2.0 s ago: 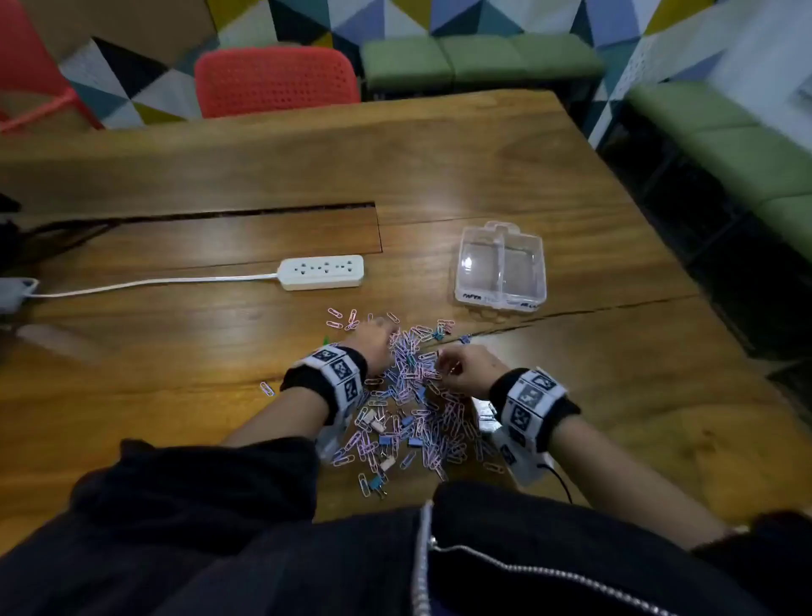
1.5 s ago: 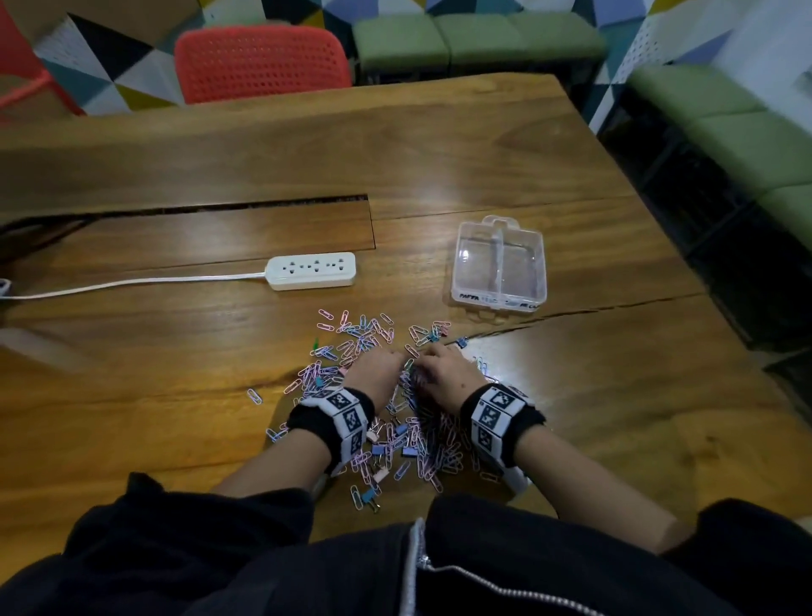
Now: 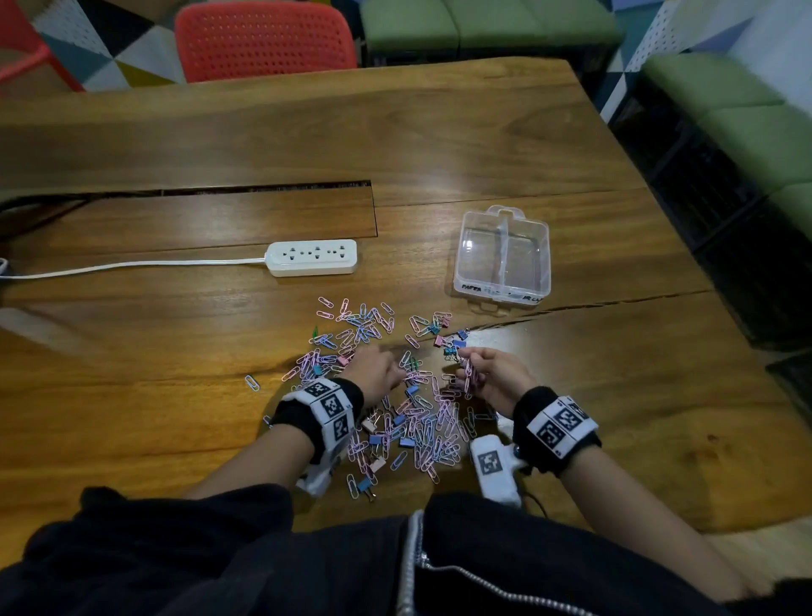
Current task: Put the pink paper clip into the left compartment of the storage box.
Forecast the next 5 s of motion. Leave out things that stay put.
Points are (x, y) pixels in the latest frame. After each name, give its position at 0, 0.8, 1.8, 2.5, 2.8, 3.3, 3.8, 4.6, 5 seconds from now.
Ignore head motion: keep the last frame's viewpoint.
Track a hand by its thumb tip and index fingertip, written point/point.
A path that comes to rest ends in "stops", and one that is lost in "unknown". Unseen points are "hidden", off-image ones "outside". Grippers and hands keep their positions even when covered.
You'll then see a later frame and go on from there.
bunch of pink and blue paper clips: hidden hidden hidden hidden (389, 383) hidden hidden (396, 396) (396, 412)
bunch of pink and blue paper clips: (467, 372) hidden hidden (475, 409) (478, 412) (483, 418) (488, 424) hidden hidden
left hand: (406, 366)/(393, 374) (423, 369)/(410, 357) (427, 406)/(416, 386) (412, 370)/(409, 381) (390, 370)/(394, 372) (420, 375)/(426, 397) (442, 442)/(412, 391) (402, 383)/(402, 384) (425, 388)/(418, 401)
right hand: (470, 356)/(458, 354) (430, 388)/(443, 386) (436, 394)/(438, 384) (470, 391)/(455, 394) (461, 402)/(465, 418) (439, 421)/(444, 413) (487, 410)/(474, 412) (463, 442)/(471, 444) (483, 431)/(479, 428)

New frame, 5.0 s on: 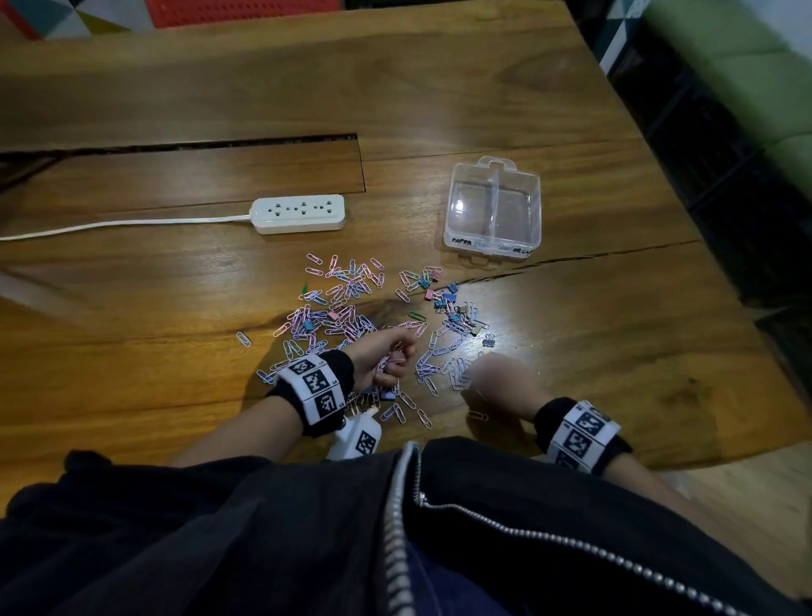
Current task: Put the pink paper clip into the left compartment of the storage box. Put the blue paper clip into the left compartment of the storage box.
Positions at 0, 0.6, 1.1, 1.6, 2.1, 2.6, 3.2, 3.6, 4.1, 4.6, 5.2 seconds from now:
bunch of pink and blue paper clips: (387, 362) hidden hidden (390, 396) hidden hidden (388, 363) (402, 321) (418, 271) (434, 223) (470, 207)
bunch of pink and blue paper clips: hidden (491, 401) hidden hidden hidden hidden (487, 371) (481, 347) (473, 317) (481, 201) hidden
left hand: (416, 339)/(408, 350) (434, 393)/(410, 403) (419, 411)/(406, 397) (421, 381)/(409, 395) (405, 403)/(413, 407) (399, 474)/(406, 444) (407, 344)/(404, 347) (444, 382)/(421, 356) (418, 342)/(405, 341) (447, 200)/(449, 200) (454, 248)/(456, 251)
right hand: (473, 379)/(469, 376) (472, 379)/(472, 392) (465, 418)/(473, 416) (447, 388)/(438, 384) (418, 399)/(436, 409) (424, 410)/(432, 417) (476, 356)/(473, 360) (448, 368)/(459, 363) (465, 294)/(471, 305) (473, 179)/(467, 185) (478, 291)/(480, 278)

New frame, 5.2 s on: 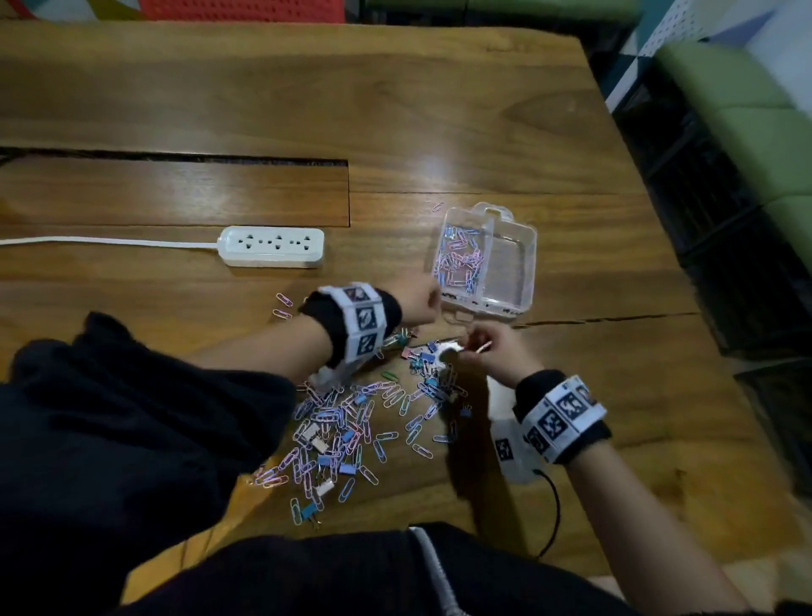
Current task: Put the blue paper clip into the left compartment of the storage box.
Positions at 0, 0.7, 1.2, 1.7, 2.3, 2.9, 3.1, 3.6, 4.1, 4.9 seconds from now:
small bunch of pastel paper clips: hidden hidden hidden (481, 378) hidden hidden hidden hidden hidden (490, 419)
left hand: (437, 309)/(439, 311) (405, 348)/(419, 321) (389, 353)/(385, 353) (384, 345)/(398, 350) (416, 352)/(405, 342) (393, 322)/(393, 339) (394, 341)/(396, 342) (392, 345)/(393, 346) (392, 352)/(395, 343) (402, 356)/(402, 360)
right hand: (458, 357)/(461, 347) (443, 398)/(441, 369) (453, 387)/(452, 382) (480, 376)/(476, 369) (472, 367)/(460, 375) (453, 383)/(456, 387) (467, 383)/(465, 385) (452, 374)/(460, 387) (455, 394)/(462, 397) (481, 396)/(469, 402)

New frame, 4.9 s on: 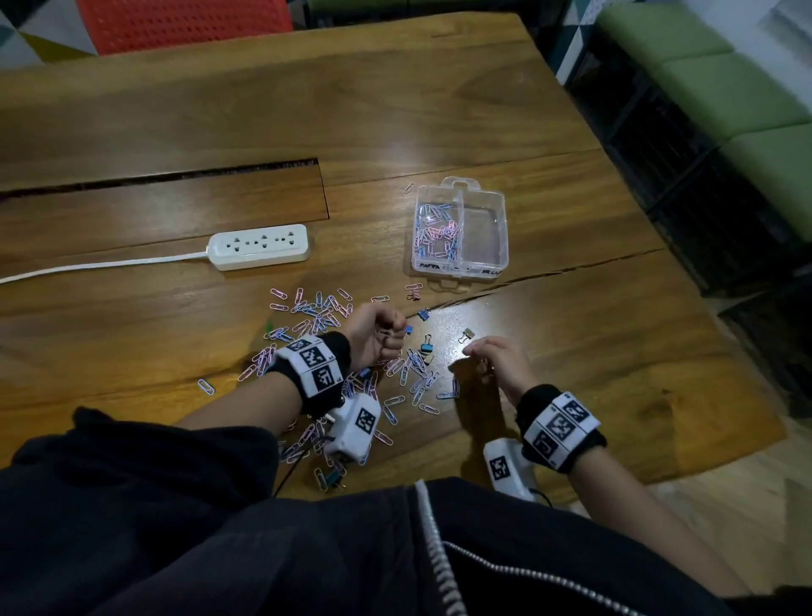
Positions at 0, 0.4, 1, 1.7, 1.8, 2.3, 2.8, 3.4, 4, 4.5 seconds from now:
small bunch of pastel paper clips: (384, 334) (384, 336) (383, 338) hidden hidden hidden hidden (358, 361) (353, 376) (348, 388)
left hand: (396, 323)/(396, 324) (408, 345)/(387, 333) (397, 326)/(393, 330) (419, 378)/(403, 364) (411, 372)/(402, 362) (400, 352)/(411, 359) (427, 373)/(413, 353) (360, 347)/(361, 341) (392, 382)/(378, 367) (362, 366)/(362, 370)
right hand: (473, 349)/(463, 354) (457, 373)/(458, 380) (441, 372)/(446, 375) (433, 369)/(435, 368) (422, 388)/(426, 373) (436, 368)/(431, 372) (419, 402)/(434, 395) (427, 382)/(419, 379) (404, 389)/(413, 369) (406, 387)/(405, 378)

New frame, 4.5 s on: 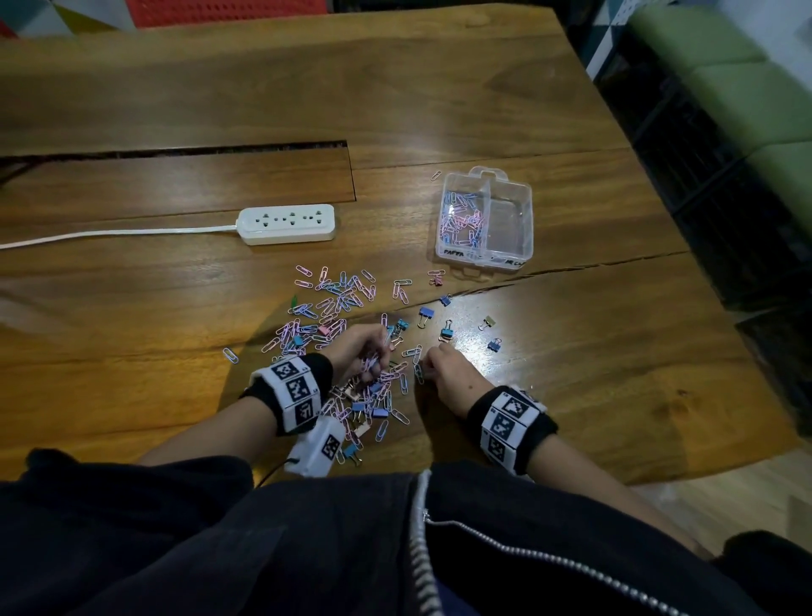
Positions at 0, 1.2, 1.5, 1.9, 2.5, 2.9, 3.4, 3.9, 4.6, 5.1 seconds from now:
small bunch of pastel paper clips: (370, 365) hidden hidden (372, 349) (380, 351) (386, 353) (394, 355) hidden hidden hidden
small bunch of pastel paper clips: hidden hidden hidden hidden (425, 358) (466, 380) hidden hidden hidden hidden
left hand: (385, 344)/(386, 348) (402, 376)/(389, 361) (393, 349)/(390, 355) (381, 332)/(394, 339) (407, 364)/(398, 383) (415, 401)/(402, 393) (421, 344)/(410, 346) (424, 371)/(417, 355) (399, 347)/(395, 362) (394, 366)/(385, 380)
right hand: (426, 369)/(424, 361) (433, 342)/(417, 349) (436, 344)/(417, 340) (394, 394)/(407, 360) (424, 366)/(417, 361) (447, 343)/(451, 364) (424, 372)/(431, 376) (437, 389)/(429, 377) (433, 373)/(448, 379) (437, 378)/(439, 382)

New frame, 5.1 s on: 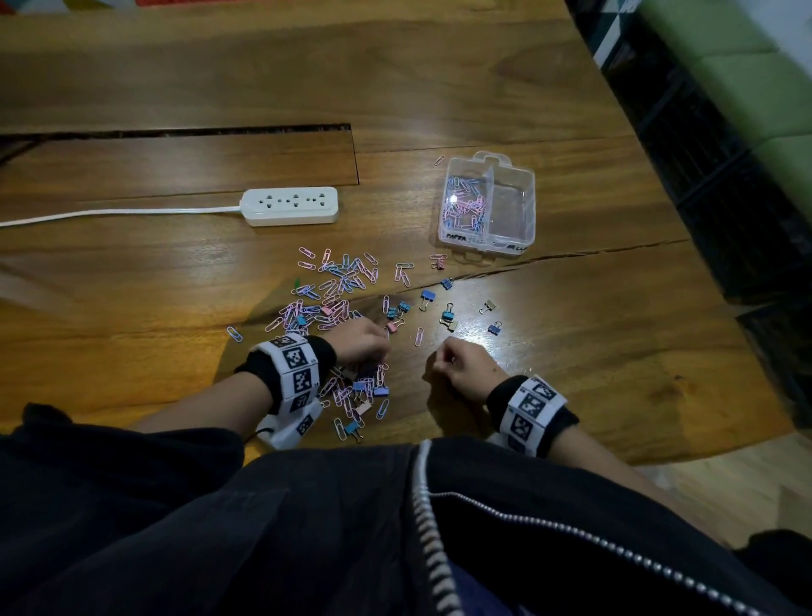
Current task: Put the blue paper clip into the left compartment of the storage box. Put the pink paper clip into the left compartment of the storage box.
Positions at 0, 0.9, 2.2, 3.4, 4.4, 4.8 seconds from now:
small bunch of pastel paper clips: hidden (357, 338) (462, 198) stops
few pink paper clips: hidden hidden hidden (375, 250) (354, 249) (345, 249)
left hand: (394, 347)/(385, 360) (376, 329)/(370, 335) (401, 284)/(414, 273) (376, 246)/(383, 242) (362, 274)/(350, 270) (358, 247)/(358, 250)
right hand: (436, 360)/(438, 363) (416, 342)/(422, 339) (428, 256)/(422, 248) (443, 259)/(443, 252) (418, 182)/(415, 183) (409, 202)/(406, 213)

